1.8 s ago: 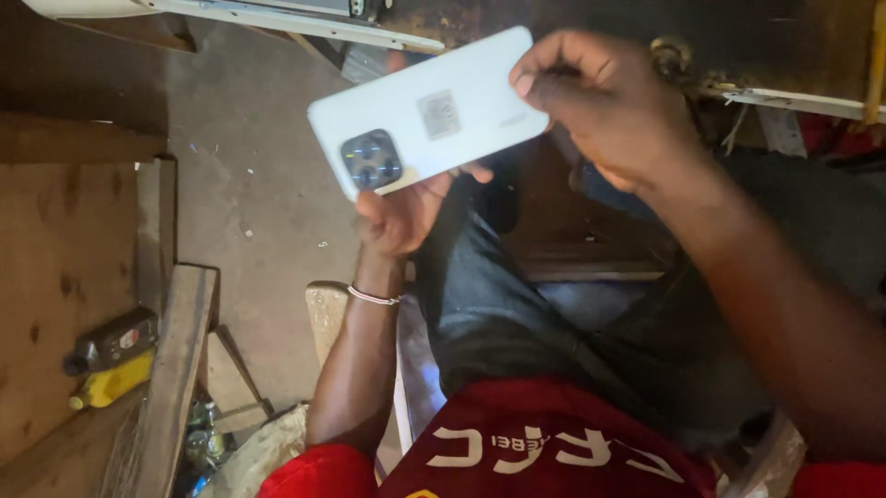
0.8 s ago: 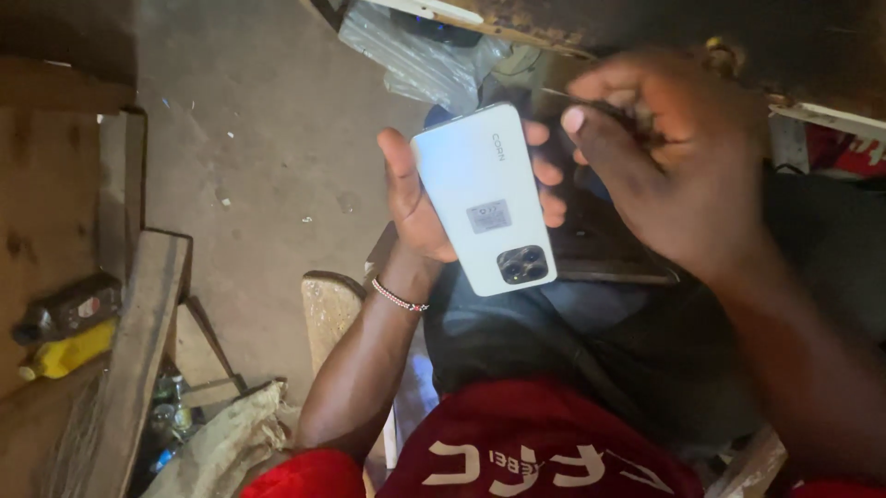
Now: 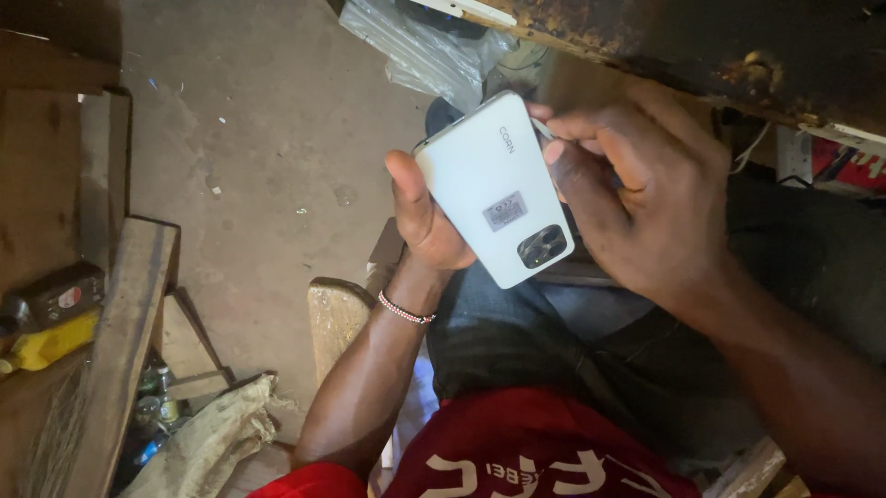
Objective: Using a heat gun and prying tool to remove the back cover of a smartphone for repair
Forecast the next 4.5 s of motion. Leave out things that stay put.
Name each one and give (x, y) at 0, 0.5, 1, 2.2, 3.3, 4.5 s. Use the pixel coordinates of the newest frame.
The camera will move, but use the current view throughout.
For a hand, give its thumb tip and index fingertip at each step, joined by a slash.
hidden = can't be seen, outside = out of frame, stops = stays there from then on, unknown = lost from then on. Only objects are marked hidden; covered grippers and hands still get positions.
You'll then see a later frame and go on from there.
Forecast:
white smartphone: (494, 191) (502, 186) (502, 187) (508, 188) (513, 211) (505, 193)
thin metal prying tool: (545, 131) (543, 132) (540, 131) (553, 131) (577, 157) (560, 124)
left hand: (385, 163)/(542, 110) (422, 181)/(506, 134) (453, 212)/(534, 111) (455, 204)/(522, 148) (434, 170)/(567, 144) (412, 162)/(538, 126)
right hand: (560, 140)/(551, 127) (566, 138)/(543, 113) (553, 148)/(549, 133) (567, 144)/(554, 127) (580, 166)/(575, 176) (577, 135)/(561, 107)

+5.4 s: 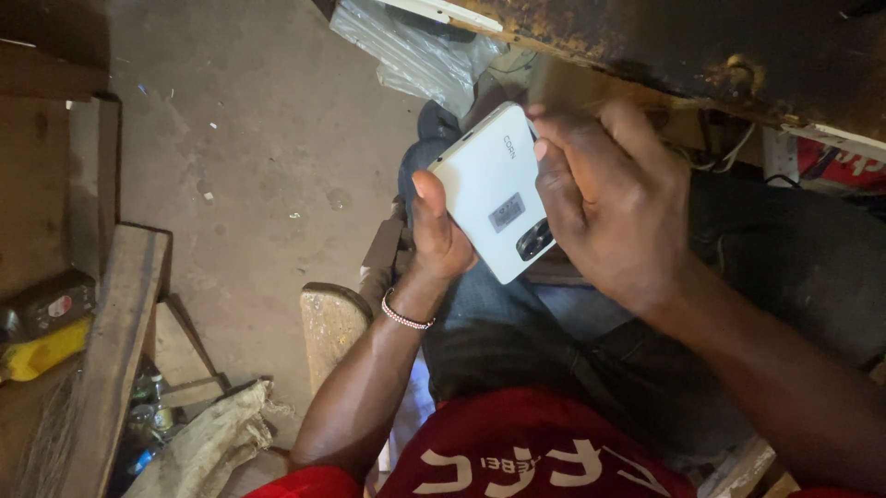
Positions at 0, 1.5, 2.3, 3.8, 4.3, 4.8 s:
thin metal prying tool: (534, 130) (532, 128) (553, 144) (584, 125) (568, 130) (554, 129)
left hand: (418, 184)/(497, 146) (451, 211)/(515, 134) (444, 201)/(537, 154) (394, 165)/(550, 127) (389, 157)/(552, 142) (394, 157)/(552, 143)
right hand: (553, 146)/(536, 124) (569, 158)/(538, 110) (572, 144)/(546, 133) (593, 135)/(584, 112) (589, 140)/(579, 120) (582, 141)/(566, 111)

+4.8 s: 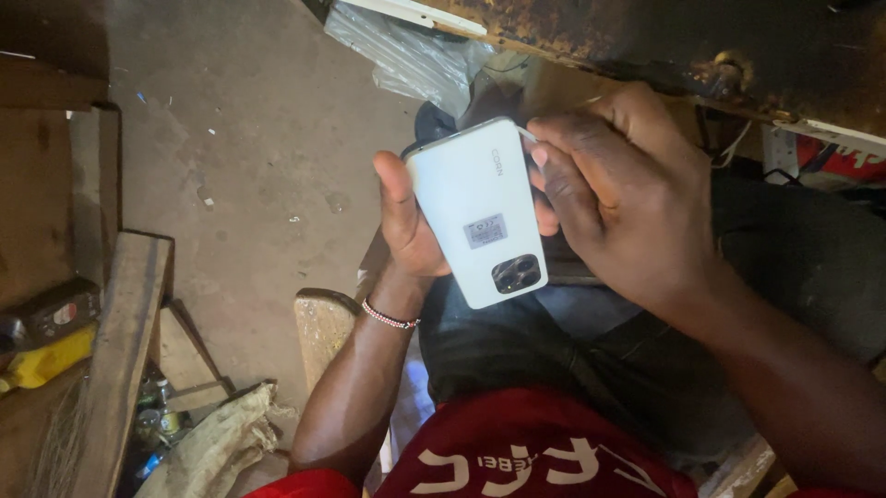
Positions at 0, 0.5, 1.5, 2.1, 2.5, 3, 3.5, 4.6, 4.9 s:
thin metal prying tool: (529, 136) (526, 135) hidden hidden (522, 148) (521, 120) (515, 113) hidden hidden
left hand: (375, 165)/(533, 148) (390, 152)/(510, 151) (374, 132)/(498, 119) (372, 130)/(508, 116) (371, 131)/(523, 115) (392, 155)/(504, 152) (393, 156)/(516, 147) (412, 160)/(495, 148) (414, 161)/(493, 151)
right hand: (556, 147)/(540, 118) (541, 143)/(537, 123) (522, 163)/(514, 139) (522, 152)/(516, 143) (529, 146)/(529, 139) (540, 136)/(541, 109) (531, 129)/(533, 107) (513, 130)/(515, 119) (528, 134)/(521, 124)

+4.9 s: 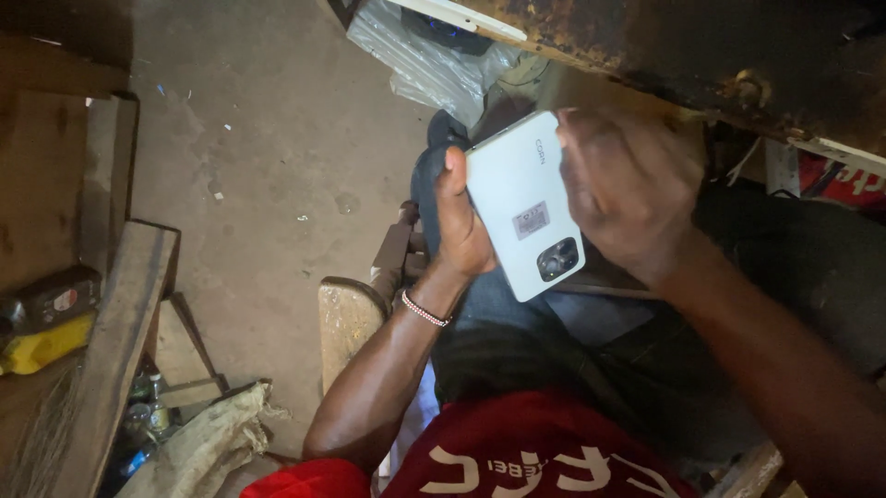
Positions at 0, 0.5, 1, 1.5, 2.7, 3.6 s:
thin metal prying tool: hidden hidden hidden hidden (613, 116) (579, 121)
left hand: (451, 156)/(526, 151) (453, 158)/(533, 150) (452, 160)/(532, 153) (450, 161)/(518, 156) (453, 152)/(579, 147) (465, 149)/(567, 139)
right hand: (574, 130)/(567, 121) (580, 128)/(574, 117) (573, 116)/(572, 119) (570, 135)/(565, 128) (600, 121)/(597, 122) (604, 129)/(581, 99)

